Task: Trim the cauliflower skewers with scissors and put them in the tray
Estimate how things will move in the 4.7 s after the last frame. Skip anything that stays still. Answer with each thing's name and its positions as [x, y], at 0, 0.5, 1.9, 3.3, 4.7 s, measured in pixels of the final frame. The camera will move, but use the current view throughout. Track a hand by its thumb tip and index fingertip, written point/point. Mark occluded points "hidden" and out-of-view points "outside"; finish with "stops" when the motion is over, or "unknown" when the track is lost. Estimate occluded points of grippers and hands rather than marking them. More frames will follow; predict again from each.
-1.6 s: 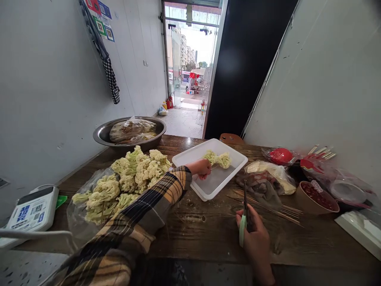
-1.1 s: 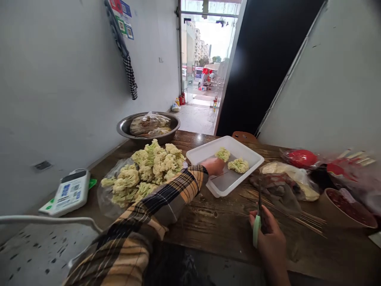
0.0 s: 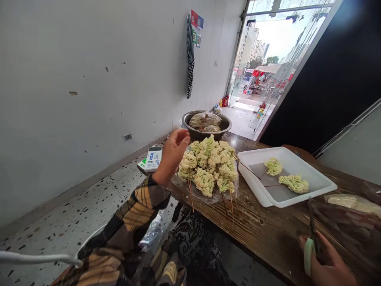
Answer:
green-handled scissors: [312, 234] hidden [265, 171] [233, 179] [246, 196]
large cauliflower skewer: hidden hidden hidden [216, 147] [216, 161]
left hand: [191, 138]/[190, 133] [192, 169]/[182, 158] [181, 156]/[179, 153] [177, 161]/[177, 157] [214, 170]/[211, 164]

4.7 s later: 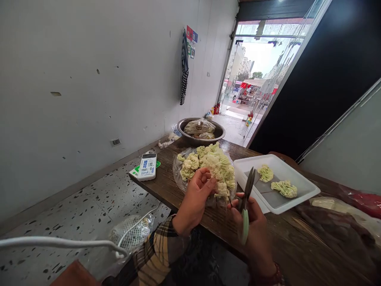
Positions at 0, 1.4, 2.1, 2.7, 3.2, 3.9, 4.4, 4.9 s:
green-handled scissors: [246, 203] [243, 208] [244, 206] [233, 204] [236, 207] [235, 206] [235, 207] [237, 208]
large cauliflower skewer: [217, 168] [214, 176] stops
left hand: [217, 178]/[212, 172] [206, 172]/[205, 175] [212, 174]/[211, 169] [204, 176]/[202, 176] [211, 182]/[207, 174] [214, 185]/[212, 181] [215, 184]/[215, 181] [218, 184]/[216, 177]

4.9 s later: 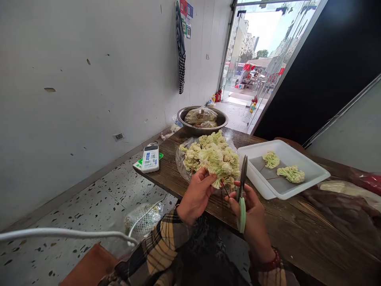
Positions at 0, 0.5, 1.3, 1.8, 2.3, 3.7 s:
green-handled scissors: [242, 195] [240, 193] [243, 195] [250, 195] [258, 204] [272, 210]
large cauliflower skewer: [219, 164] [216, 162] [222, 163] [225, 165] [216, 165] [226, 167]
left hand: [221, 173]/[218, 166] [225, 176]/[219, 167] [226, 177]/[220, 169] [230, 170]/[228, 166] [223, 166]/[219, 158] [236, 176]/[228, 164]
right hand: [229, 196]/[235, 183] [227, 195]/[232, 183] [229, 198]/[236, 188] [235, 197]/[239, 187] [257, 211]/[256, 196] [232, 184]/[231, 174]

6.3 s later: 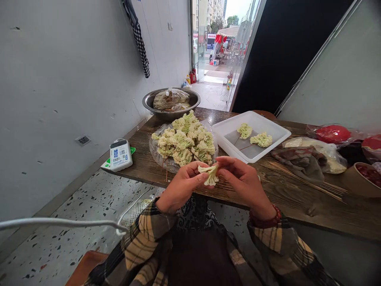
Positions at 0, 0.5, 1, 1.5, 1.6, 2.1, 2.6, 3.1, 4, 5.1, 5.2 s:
green-handled scissors: [237, 175] [236, 175] [251, 188] [221, 182] [216, 182] [212, 179] [209, 177] [208, 177] [231, 178] [240, 181] [240, 181]
small cauliflower floret: [210, 174] [201, 169] [192, 166] [188, 162] [187, 162] [189, 165] [188, 163] [188, 161] [184, 160] [155, 159] [153, 159]
left hand: [211, 175]/[212, 170] [200, 167]/[200, 168] [191, 165]/[191, 165] [188, 163]/[187, 161] [188, 163]/[187, 162] [191, 162]/[192, 163] [191, 161]/[191, 161] [189, 159]/[190, 160] [185, 161]/[185, 158] [153, 155]/[154, 154] [152, 156]/[152, 155]
right hand: [221, 170]/[216, 160] [245, 183]/[239, 174] [256, 194]/[256, 185] [221, 203]/[217, 174] [217, 200]/[214, 172] [212, 192]/[210, 168] [209, 189]/[208, 168] [208, 187]/[207, 167] [229, 187]/[230, 169] [200, 165]/[199, 162] [198, 164]/[198, 161]

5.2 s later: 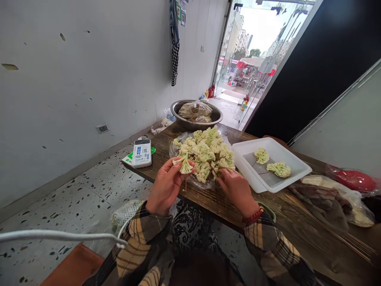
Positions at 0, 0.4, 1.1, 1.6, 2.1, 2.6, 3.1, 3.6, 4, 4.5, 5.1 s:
large cauliflower skewer: [204, 153] [201, 156] [223, 147] [223, 178] [241, 184] [248, 188] [251, 189] [251, 190] [252, 191] [253, 193] [254, 194]
small cauliflower floret: [185, 164] [181, 165] [183, 165] [198, 164] [215, 165] [227, 169] [227, 170] [228, 171] stops
left hand: [185, 161]/[184, 160] [181, 162]/[180, 161] [183, 160]/[184, 160] [199, 165]/[198, 160] [219, 169]/[214, 162] [231, 173]/[227, 167] [229, 171]/[224, 168] [230, 171]/[226, 168] [230, 171]/[226, 169] [232, 171]/[227, 171] [235, 175]/[229, 176]
right hand: [218, 178]/[218, 175] [217, 176]/[217, 177] [231, 179]/[230, 176] [242, 209]/[237, 208] [253, 218]/[245, 217] [261, 223]/[253, 217] [263, 227]/[256, 219] [264, 228]/[255, 221] [265, 230]/[256, 223] [266, 231]/[258, 223] [263, 230]/[254, 224]

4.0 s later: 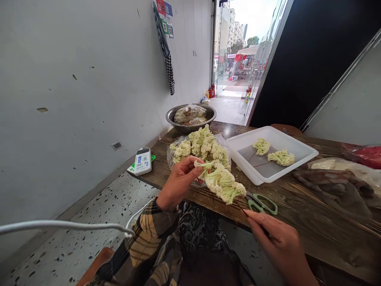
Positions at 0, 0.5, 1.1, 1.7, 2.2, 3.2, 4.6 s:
large cauliflower skewer: [224, 184] [224, 185] [222, 186] [222, 189] [227, 190] [226, 191] [218, 174]
small cauliflower floret: [205, 168] [206, 169] [204, 170] [205, 171] [209, 175] [208, 175] [208, 171]
left hand: [204, 167]/[204, 166] [206, 168]/[205, 168] [208, 170]/[206, 172] [211, 174]/[207, 173] [212, 177]/[210, 177] [213, 176]/[210, 177] [218, 179]/[217, 170]
right hand: [250, 222]/[242, 215] [251, 222]/[243, 215] [246, 221]/[238, 216] [240, 220]/[233, 220] [242, 216]/[235, 208] [233, 215]/[228, 218] [222, 198]/[217, 194]

